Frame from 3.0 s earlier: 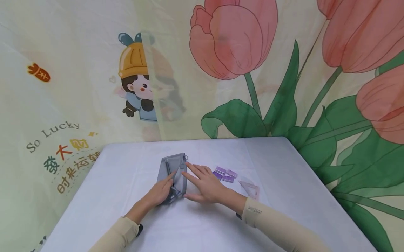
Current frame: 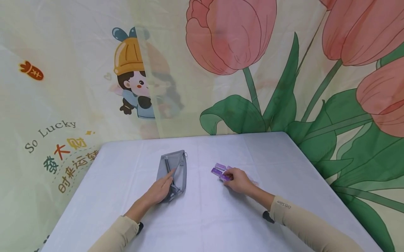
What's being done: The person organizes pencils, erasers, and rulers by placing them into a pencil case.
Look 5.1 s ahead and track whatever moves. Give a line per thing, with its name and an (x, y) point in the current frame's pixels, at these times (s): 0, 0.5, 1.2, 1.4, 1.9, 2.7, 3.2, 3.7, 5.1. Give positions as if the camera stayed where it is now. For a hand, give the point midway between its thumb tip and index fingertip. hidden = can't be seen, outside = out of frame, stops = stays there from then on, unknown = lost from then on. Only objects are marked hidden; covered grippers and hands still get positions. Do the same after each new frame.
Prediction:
purple eraser: (225, 178) (214, 177) (189, 180) (183, 180) (178, 182) stops
right hand: (222, 181) (211, 180) (185, 182) (180, 183) (176, 185) (182, 182) (186, 189) unknown

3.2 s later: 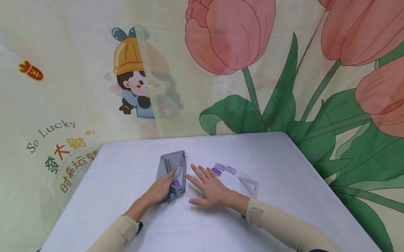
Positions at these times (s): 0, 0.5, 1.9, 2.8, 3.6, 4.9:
light purple eraser: (231, 170) (231, 170) (231, 170) (231, 169) (230, 170) (195, 169)

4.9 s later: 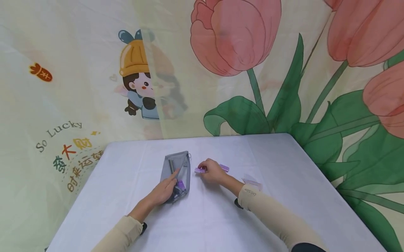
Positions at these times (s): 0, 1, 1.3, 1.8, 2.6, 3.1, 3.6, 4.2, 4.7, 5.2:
light purple eraser: (199, 170) (182, 176) stops
right hand: (198, 173) (180, 177) (178, 176) (183, 177) (191, 181) (205, 175) (218, 169) (226, 162) (225, 163) (223, 168)

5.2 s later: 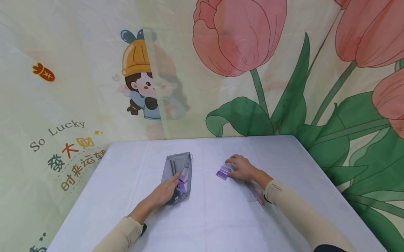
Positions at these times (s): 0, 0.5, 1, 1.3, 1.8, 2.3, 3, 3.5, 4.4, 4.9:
light purple eraser: (225, 169) (225, 168) (223, 163) (212, 166) (193, 166) (184, 171) stops
right hand: (225, 169) (225, 170) (223, 165) (211, 168) (192, 169) (181, 172) (182, 172) (204, 165) (244, 161) (247, 161)

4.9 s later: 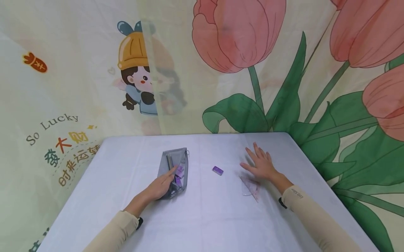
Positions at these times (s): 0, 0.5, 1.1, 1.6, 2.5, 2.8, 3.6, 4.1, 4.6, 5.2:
purple eraser: (218, 170) (218, 170) (218, 170) (210, 169) (185, 160) (182, 160) (180, 164) stops
right hand: (243, 157) (223, 164) (213, 169) (206, 173) (181, 163) (180, 164) (184, 165) (190, 175) (199, 181) (224, 181)

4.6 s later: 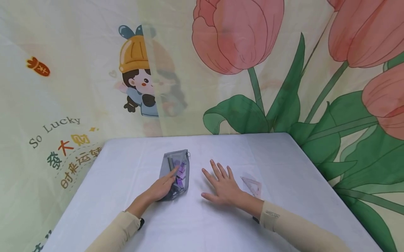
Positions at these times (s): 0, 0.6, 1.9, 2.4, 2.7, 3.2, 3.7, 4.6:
clear pinkish triangle ruler: (254, 185) hidden (255, 186) (260, 189) (262, 184) (251, 177) (237, 173) (181, 174)
right hand: (200, 182) (226, 182) (256, 189) (262, 187) (264, 181) (251, 171) (238, 166) (185, 168)

